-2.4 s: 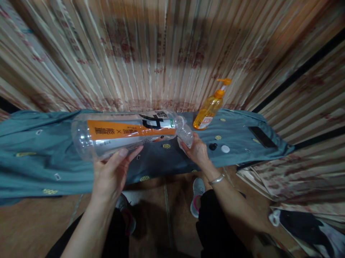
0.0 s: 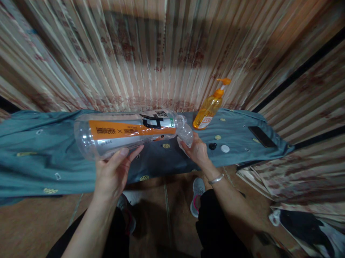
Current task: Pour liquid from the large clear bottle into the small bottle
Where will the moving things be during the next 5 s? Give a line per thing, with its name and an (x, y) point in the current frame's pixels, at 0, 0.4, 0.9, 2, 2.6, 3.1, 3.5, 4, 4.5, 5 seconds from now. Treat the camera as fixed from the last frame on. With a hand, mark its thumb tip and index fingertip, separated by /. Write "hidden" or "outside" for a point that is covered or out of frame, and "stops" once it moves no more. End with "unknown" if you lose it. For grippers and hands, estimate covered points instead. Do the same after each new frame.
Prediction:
left hand: (130, 147)/(116, 140) (130, 146)/(119, 147) (130, 146)/(119, 150) (130, 147)/(119, 147) (129, 147)/(119, 144) (129, 147)/(118, 146) (129, 147)/(116, 138) (128, 146)/(118, 148) stops

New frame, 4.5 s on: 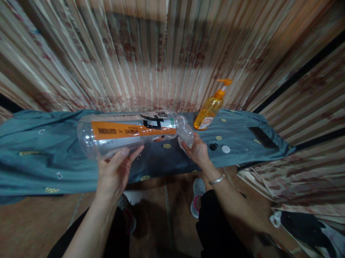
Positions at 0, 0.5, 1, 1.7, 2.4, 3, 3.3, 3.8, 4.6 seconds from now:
left hand: (130, 147)/(118, 147) (129, 147)/(119, 145) (130, 148)/(120, 150) (130, 147)/(121, 149) (128, 145)/(117, 135) (129, 144)/(116, 133) (128, 144)/(112, 129) (128, 145)/(113, 131) (128, 145)/(117, 134)

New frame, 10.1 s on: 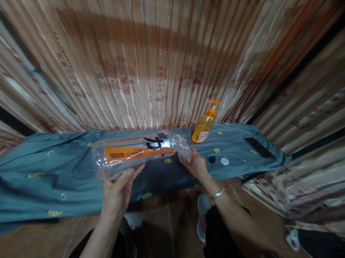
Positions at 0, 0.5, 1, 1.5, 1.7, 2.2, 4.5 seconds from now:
left hand: (136, 166)/(121, 151) (134, 165)/(120, 154) (134, 164)/(119, 150) (134, 164)/(120, 151) (135, 164)/(118, 149) (136, 164)/(121, 149) (139, 166)/(128, 162)

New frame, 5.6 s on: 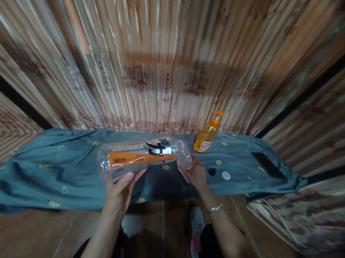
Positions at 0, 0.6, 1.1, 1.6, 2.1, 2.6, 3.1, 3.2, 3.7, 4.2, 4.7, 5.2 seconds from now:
left hand: (134, 169)/(126, 154) (135, 166)/(130, 157) (146, 166)/(137, 160) (146, 168)/(136, 161) (146, 167)/(135, 168) (148, 168)/(137, 165) (146, 166)/(136, 165) (147, 166)/(136, 165) (147, 167)/(135, 161) (146, 166)/(137, 163) (145, 166)/(137, 166) (147, 166)/(137, 167)

